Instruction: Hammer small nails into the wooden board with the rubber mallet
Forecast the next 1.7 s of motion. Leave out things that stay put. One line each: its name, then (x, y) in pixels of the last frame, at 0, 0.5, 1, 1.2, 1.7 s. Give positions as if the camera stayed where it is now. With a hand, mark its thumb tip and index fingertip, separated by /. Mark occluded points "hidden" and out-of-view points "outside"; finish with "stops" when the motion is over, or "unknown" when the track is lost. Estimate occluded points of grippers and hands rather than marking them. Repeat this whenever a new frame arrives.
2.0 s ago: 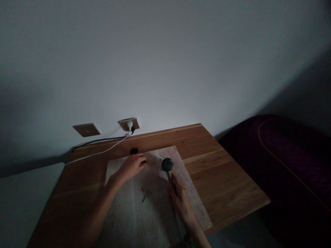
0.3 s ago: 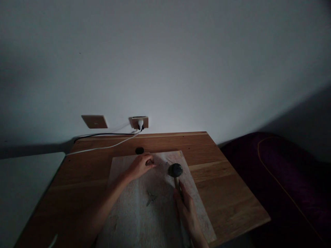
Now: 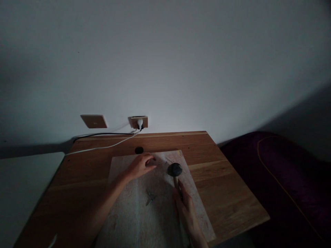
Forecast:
black rubber mallet with wooden handle: (176, 181) (175, 181) (167, 182) (166, 182) (160, 171)
left hand: (155, 166)/(153, 164) (153, 164)/(151, 166) (150, 165)/(153, 165) (150, 165)/(153, 165) (155, 169)/(157, 154)
right hand: (174, 188)/(172, 180) (173, 188)/(171, 181) (166, 189)/(164, 184) (167, 189)/(164, 184) (158, 176)/(157, 173)

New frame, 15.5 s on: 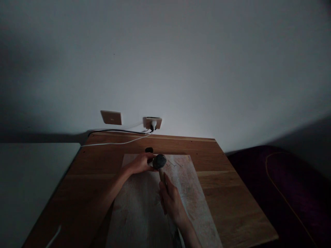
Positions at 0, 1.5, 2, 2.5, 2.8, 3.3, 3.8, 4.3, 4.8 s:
black rubber mallet with wooden handle: (161, 174) hidden (162, 175) (163, 174) (165, 174) (173, 185) stops
small metal nail: hidden hidden hidden hidden hidden hidden hidden (163, 190) (152, 194)
left hand: (158, 171)/(160, 162) (158, 171)/(160, 162) (158, 171)/(160, 162) (158, 171)/(160, 162) (157, 171)/(160, 161) (152, 166)/(155, 166) (157, 172)/(158, 170) (155, 192)/(161, 197) (149, 195)/(153, 196)

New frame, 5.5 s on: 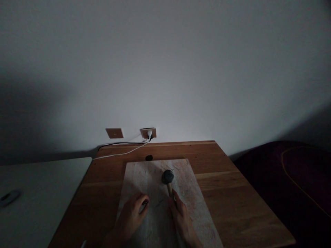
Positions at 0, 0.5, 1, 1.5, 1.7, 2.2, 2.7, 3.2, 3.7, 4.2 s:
black rubber mallet with wooden handle: (170, 189) (170, 189) (170, 189) (170, 188) (170, 188) (170, 188) (170, 188) (170, 188) (162, 183) (153, 177)
small metal nail: (147, 203) (146, 173) (149, 170) (149, 170) (150, 170) (150, 170) (150, 170) (150, 171) (150, 170) hidden
left hand: (145, 205)/(149, 206) (145, 174)/(148, 172) (148, 169)/(150, 168) (149, 170)/(150, 170) (149, 171)/(150, 171) (150, 170)/(151, 171) (151, 171)/(152, 168) (150, 170)/(150, 172) (152, 173)/(151, 166) (150, 174)/(148, 166)

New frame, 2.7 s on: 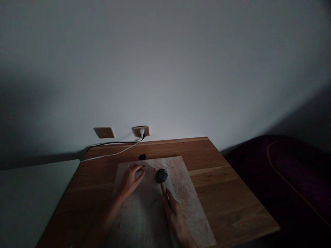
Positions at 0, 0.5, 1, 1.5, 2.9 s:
black rubber mallet with wooden handle: (163, 187) (163, 188) (155, 183) (146, 177) (149, 172)

